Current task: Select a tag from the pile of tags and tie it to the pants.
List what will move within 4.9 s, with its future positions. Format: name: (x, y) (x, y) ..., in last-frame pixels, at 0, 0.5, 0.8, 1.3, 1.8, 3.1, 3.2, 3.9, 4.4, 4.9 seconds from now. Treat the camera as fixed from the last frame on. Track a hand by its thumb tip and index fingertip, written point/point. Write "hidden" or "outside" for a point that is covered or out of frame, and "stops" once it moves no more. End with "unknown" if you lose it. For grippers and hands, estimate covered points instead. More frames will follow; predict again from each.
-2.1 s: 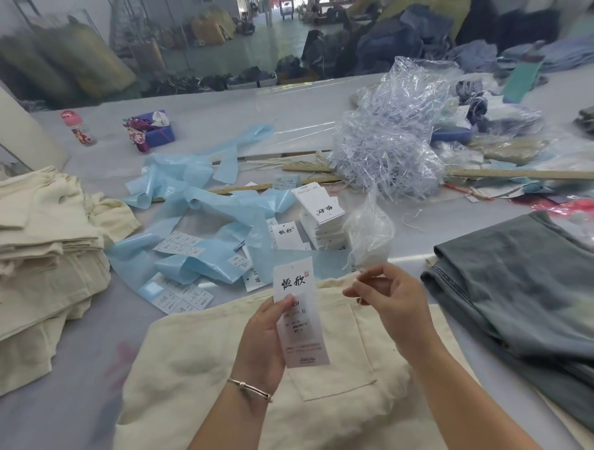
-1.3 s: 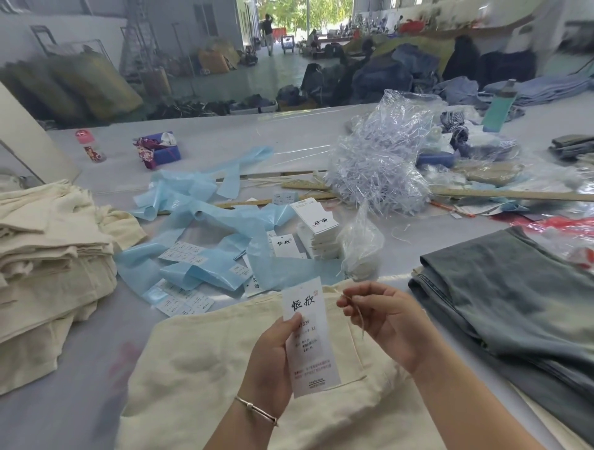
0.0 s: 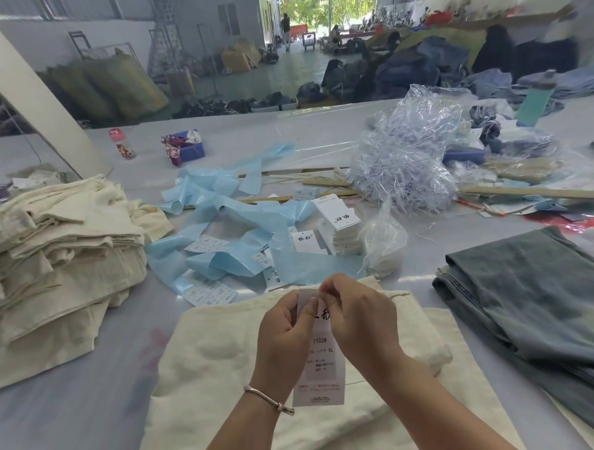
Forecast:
white printed hang tag: (319, 351) (343, 360) (387, 319) (497, 288) (500, 285) (466, 291) (458, 294) (461, 277) (451, 275) (452, 275)
thin white tag string: (340, 292) (360, 289) (371, 288) (418, 289) (450, 290) (414, 286) (416, 286) (427, 284) (428, 275) (429, 280)
beige pants: (320, 410) (320, 410) (320, 410) (320, 410) (338, 370) (348, 375) stops
left hand: (316, 297)/(328, 300) (337, 306)/(340, 307) (361, 284)/(363, 289) (383, 300)/(384, 295) (390, 291)/(387, 294) (396, 263)/(398, 268) (407, 270)/(408, 273) (423, 280)/(425, 281) (424, 275)/(426, 274) (423, 275)/(423, 279)
right hand: (328, 295)/(325, 295) (342, 301)/(339, 300) (379, 293)/(376, 271) (525, 234)/(524, 236) (402, 294)/(403, 294) (449, 313)/(447, 294) (433, 309)/(433, 294) (431, 285)/(430, 285) (430, 275)/(426, 276) (426, 277)/(426, 277)

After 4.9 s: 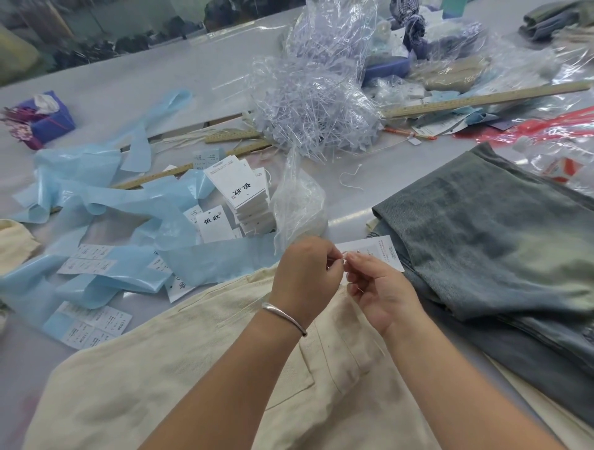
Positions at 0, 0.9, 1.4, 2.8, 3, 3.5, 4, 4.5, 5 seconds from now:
white printed hang tag: (369, 252) (367, 257) (354, 273) hidden hidden hidden hidden hidden hidden
beige pants: (283, 390) (283, 390) (283, 390) outside hidden hidden outside outside hidden
left hand: (336, 256)/(338, 261) (344, 270)/(332, 267) (259, 313)/(254, 299) outside unknown
right hand: (341, 259)/(342, 257) (348, 269)/(345, 267) (277, 297)/(276, 268) outside/(188, 441) outside unknown

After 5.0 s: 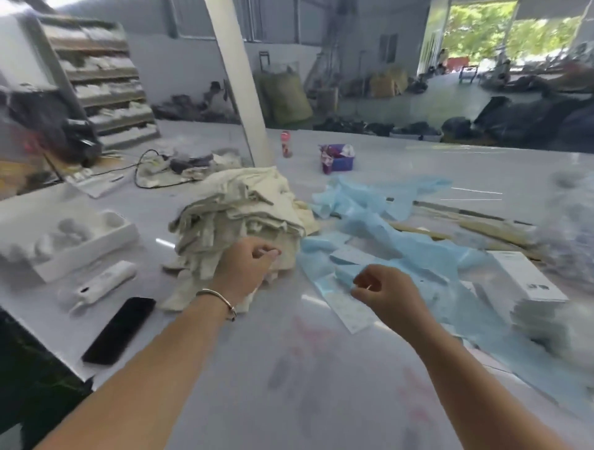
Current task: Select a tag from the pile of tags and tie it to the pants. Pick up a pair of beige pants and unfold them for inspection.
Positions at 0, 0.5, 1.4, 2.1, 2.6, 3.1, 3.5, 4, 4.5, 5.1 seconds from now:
beige pants: (243, 187) (248, 196) (271, 250) (266, 301) (282, 325) (306, 357) (269, 351) (323, 334) (444, 299) (430, 355)
left hand: (276, 254)/(279, 255) (220, 204)/(218, 180) (175, 197)/(179, 203) (128, 202)/(162, 215) unknown
right hand: (350, 291)/(354, 288) (250, 230)/(252, 228) (234, 196)/(236, 192) (238, 193)/(231, 202) unknown

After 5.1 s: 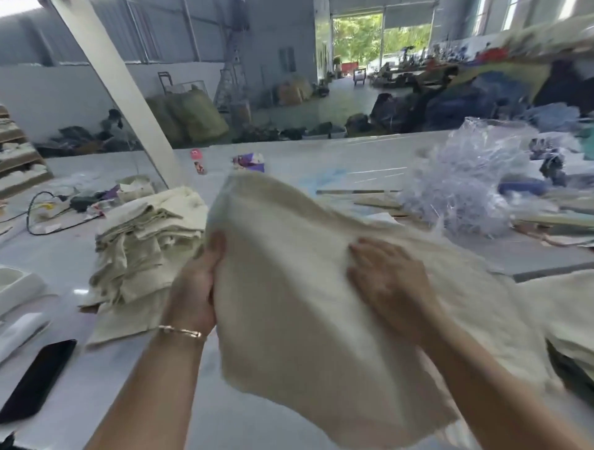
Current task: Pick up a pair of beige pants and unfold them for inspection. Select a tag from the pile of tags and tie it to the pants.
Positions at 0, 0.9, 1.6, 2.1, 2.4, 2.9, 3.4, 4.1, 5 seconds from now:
beige pants: (343, 311) (319, 389) (296, 380) (290, 376) (286, 375) (286, 376) (291, 385) (321, 383) (321, 383)
left hand: (224, 232)/(241, 232) (263, 360)/(262, 358) (381, 331)/(386, 343) (387, 350)/(392, 340) (386, 364)/(389, 339) (375, 338)/(385, 339) (386, 336)/(391, 337) (259, 300)/(264, 292) (253, 279)/(243, 273)
right hand: (349, 262)/(347, 246) (346, 354)/(351, 339) (389, 347)/(383, 343) (421, 351)/(421, 321) (399, 336)/(395, 311) (382, 337)/(378, 335) (397, 323)/(390, 320) (302, 280)/(302, 273) (271, 276)/(266, 264)

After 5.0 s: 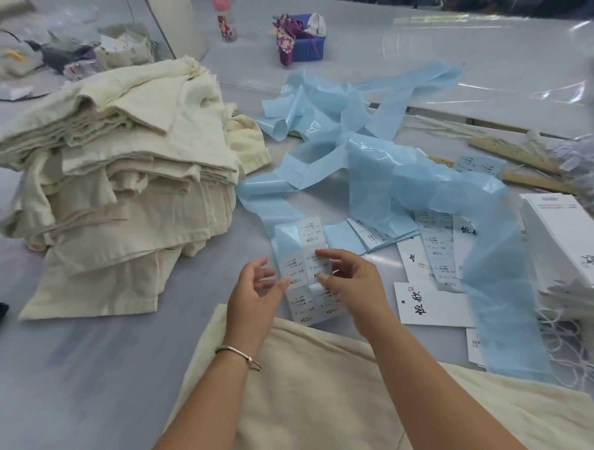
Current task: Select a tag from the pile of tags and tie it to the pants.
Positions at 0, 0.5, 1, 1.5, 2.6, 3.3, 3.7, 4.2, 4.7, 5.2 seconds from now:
small white size sticker: hidden hidden (321, 272) (311, 302) (375, 275) (356, 281) (333, 270) (372, 335) (456, 439) outside
white printed hang tag: (433, 305) (433, 305) (433, 305) (433, 305) (433, 305) (429, 308) (445, 296) outside outside outside
left hand: (286, 275)/(270, 257) (290, 263)/(300, 259) (288, 268)/(295, 251) (273, 263)/(258, 237) (363, 289)/(369, 294) (351, 305)/(356, 302) (390, 342)/(355, 281) (458, 435)/(416, 375) outside outside
right hand: (319, 277)/(316, 253) (303, 269)/(303, 253) (306, 274)/(304, 275) (336, 299)/(332, 289) (433, 311)/(424, 280) (430, 313)/(417, 283) (464, 280)/(483, 282) outside/(539, 446) outside outside

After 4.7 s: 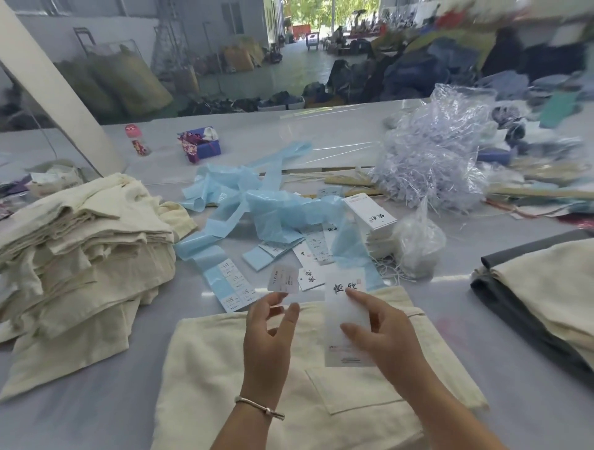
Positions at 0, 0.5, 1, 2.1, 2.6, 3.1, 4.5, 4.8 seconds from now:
small white size sticker: (284, 279) (328, 310) (334, 317) (355, 323) (383, 336) (366, 336) (376, 328) (376, 356)
white printed hang tag: (348, 317) (341, 329) (339, 322) (355, 325) (384, 332) (368, 334) (378, 327) (377, 355)
left hand: (294, 305)/(287, 293) (334, 326)/(320, 327) (338, 329)/(322, 329) (353, 343)/(348, 333) (378, 308)/(373, 328) (358, 311)/(353, 335) (370, 314)/(386, 318) (371, 337)/(378, 338)
right hand: (344, 326)/(344, 290) (337, 356)/(339, 289) (339, 358)/(339, 287) (359, 299)/(363, 284) (420, 306)/(416, 301) (412, 277)/(413, 275) (387, 323)/(380, 332) (372, 333)/(355, 332)

